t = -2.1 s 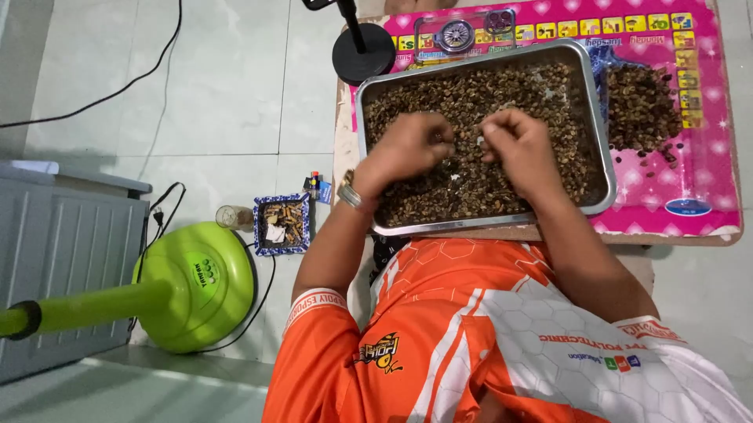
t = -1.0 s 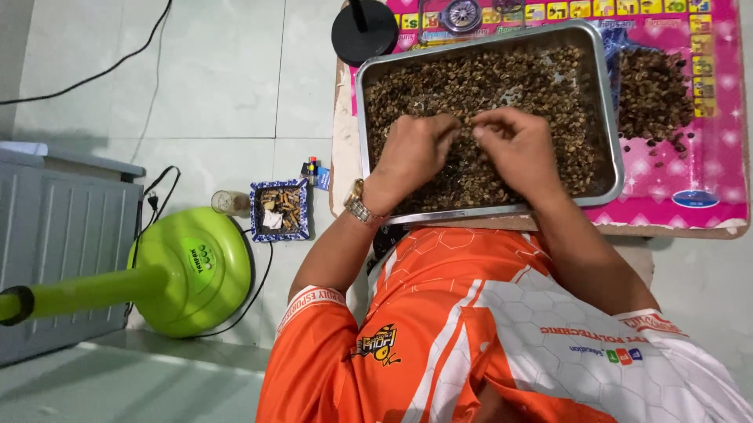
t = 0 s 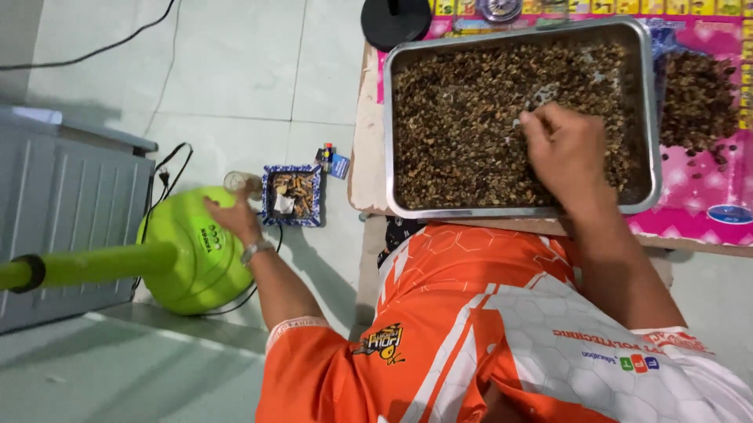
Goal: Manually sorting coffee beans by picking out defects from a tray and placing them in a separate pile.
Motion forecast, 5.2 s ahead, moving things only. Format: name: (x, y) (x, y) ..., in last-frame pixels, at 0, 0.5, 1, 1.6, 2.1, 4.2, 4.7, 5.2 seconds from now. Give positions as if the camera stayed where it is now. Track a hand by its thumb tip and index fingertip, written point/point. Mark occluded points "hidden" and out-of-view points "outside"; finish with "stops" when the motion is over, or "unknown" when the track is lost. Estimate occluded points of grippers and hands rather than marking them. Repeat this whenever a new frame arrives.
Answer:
clear drinking glass: (242, 183) (235, 183) (235, 183) (238, 178) (229, 186) hidden hidden (408, 336)
left hand: (248, 183)/(207, 194) (251, 177)/(217, 180) (254, 180)/(214, 191) (255, 180)/(230, 187) (243, 182)/(223, 192) unknown
right hand: (526, 111)/(530, 127) (507, 151)/(506, 138) (541, 128)/(537, 118) (537, 138)/(535, 128) (523, 144)/(540, 125) (528, 145)/(531, 135) (522, 148)/(525, 141) (533, 148)/(542, 136)

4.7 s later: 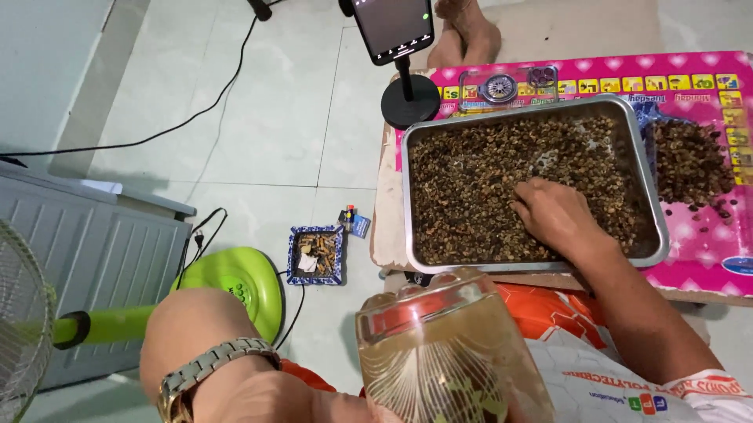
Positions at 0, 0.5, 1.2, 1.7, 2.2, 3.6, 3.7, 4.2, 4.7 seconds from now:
clear drinking glass: hidden (410, 326) (241, 231) (254, 243) (264, 246) (284, 239) stops
right hand: (519, 205)/(521, 198) (528, 204)/(535, 194) (507, 206)/(521, 191) (508, 204)/(521, 190) (509, 206)/(519, 188) (528, 191)/(524, 184) (528, 190)/(523, 181) (518, 197)/(518, 190) (512, 210)/(512, 204)

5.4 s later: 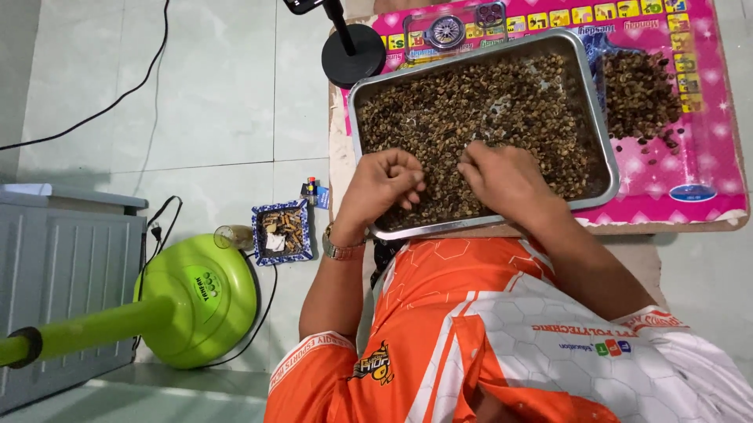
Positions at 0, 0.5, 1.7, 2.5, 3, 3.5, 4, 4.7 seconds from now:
left hand: (418, 176)/(419, 169) (426, 192)/(426, 184) (421, 194)/(414, 187) (395, 151)/(398, 162) (419, 187)/(409, 189) (427, 191)/(423, 188) (421, 188)/(422, 183) (423, 181)/(425, 183)
right hand: (470, 167)/(473, 166) (468, 159)/(464, 161) (491, 132)/(469, 140) (459, 182)/(462, 178) (460, 168)/(463, 169) (463, 157)/(462, 158) (453, 189)/(450, 181) (468, 154)/(466, 163)

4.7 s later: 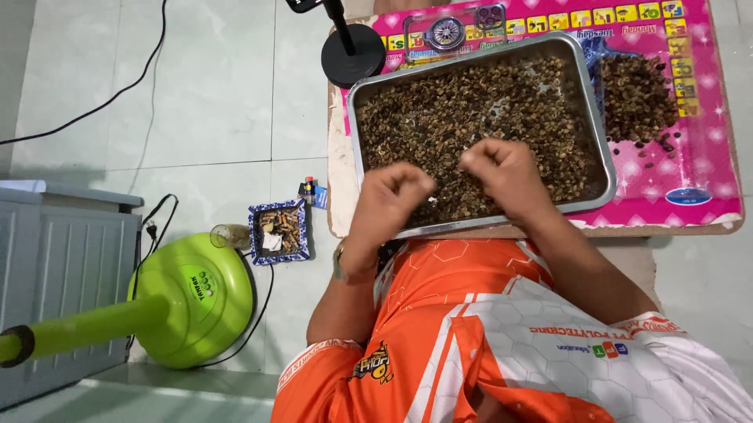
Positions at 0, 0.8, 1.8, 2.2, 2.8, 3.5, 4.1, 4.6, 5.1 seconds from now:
left hand: (423, 182)/(425, 183) (425, 186)/(424, 183) (417, 189)/(415, 195) (418, 205)/(419, 201) (405, 173)/(411, 171) (421, 202)/(419, 196) (420, 184)/(415, 181) (415, 192)/(415, 186) (434, 190)/(425, 182)
right hand: (468, 155)/(466, 163) (455, 179)/(452, 180) (457, 180)/(452, 175) (453, 198)/(450, 188) (482, 155)/(473, 157) (458, 201)/(454, 185) (470, 169)/(468, 163) (467, 187)/(467, 175) (471, 156)/(477, 163)

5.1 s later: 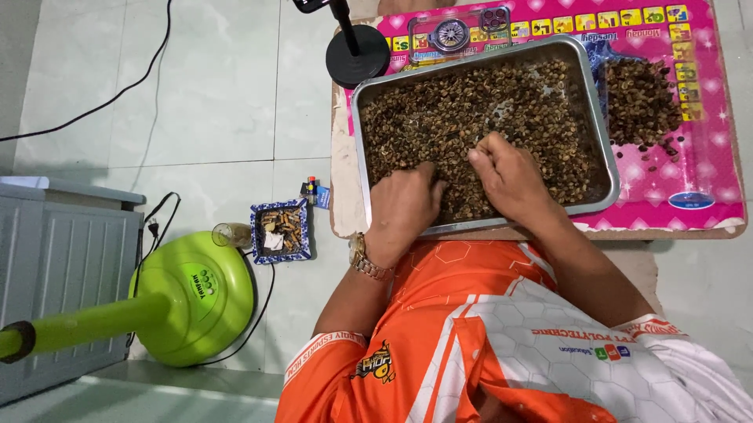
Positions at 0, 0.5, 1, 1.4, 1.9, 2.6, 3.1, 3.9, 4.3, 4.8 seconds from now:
left hand: (436, 189)/(427, 181) (434, 199)/(433, 196) (428, 165)/(431, 170) (433, 174)/(434, 179) (430, 198)/(427, 195) (412, 140)/(419, 159) (509, 191)/(506, 132) (454, 185)/(444, 154) (436, 195)/(437, 179) (435, 196)/(435, 187)
right hand: (473, 155)/(480, 162) (489, 141)/(479, 165) (458, 173)/(454, 172) (462, 191)/(460, 181) (466, 179)/(464, 175) (472, 149)/(451, 173) (479, 133)/(475, 166) (623, 101)/(625, 104) (484, 190)/(489, 169) (468, 177)/(466, 172)

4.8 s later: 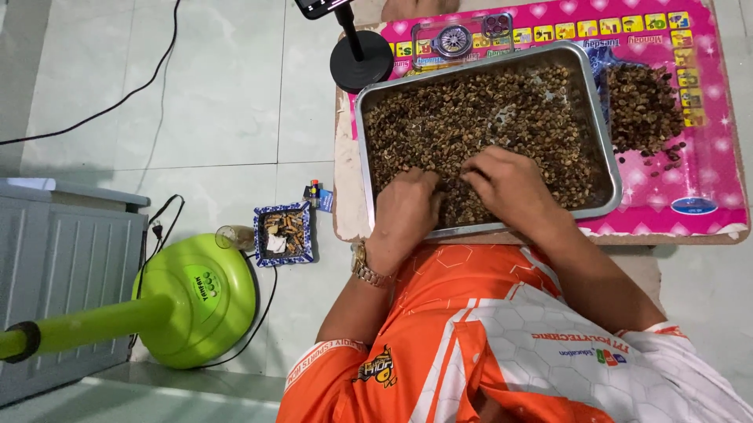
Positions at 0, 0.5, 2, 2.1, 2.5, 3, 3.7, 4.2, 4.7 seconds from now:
left hand: (435, 195)/(435, 187) (440, 185)/(439, 186) (429, 186)/(425, 184) (428, 185)/(425, 185) (414, 167)/(422, 173) (416, 169)/(422, 169) (434, 199)/(430, 190) (441, 172)/(439, 175) (437, 189)/(431, 194)
right hand: (468, 177)/(466, 172) (470, 164)/(468, 158) (462, 187)/(460, 172) (461, 193)/(460, 174) (460, 185)/(462, 180) (467, 177)/(468, 170) (470, 173)/(480, 180) (477, 169)/(471, 163) (459, 182)/(458, 172)

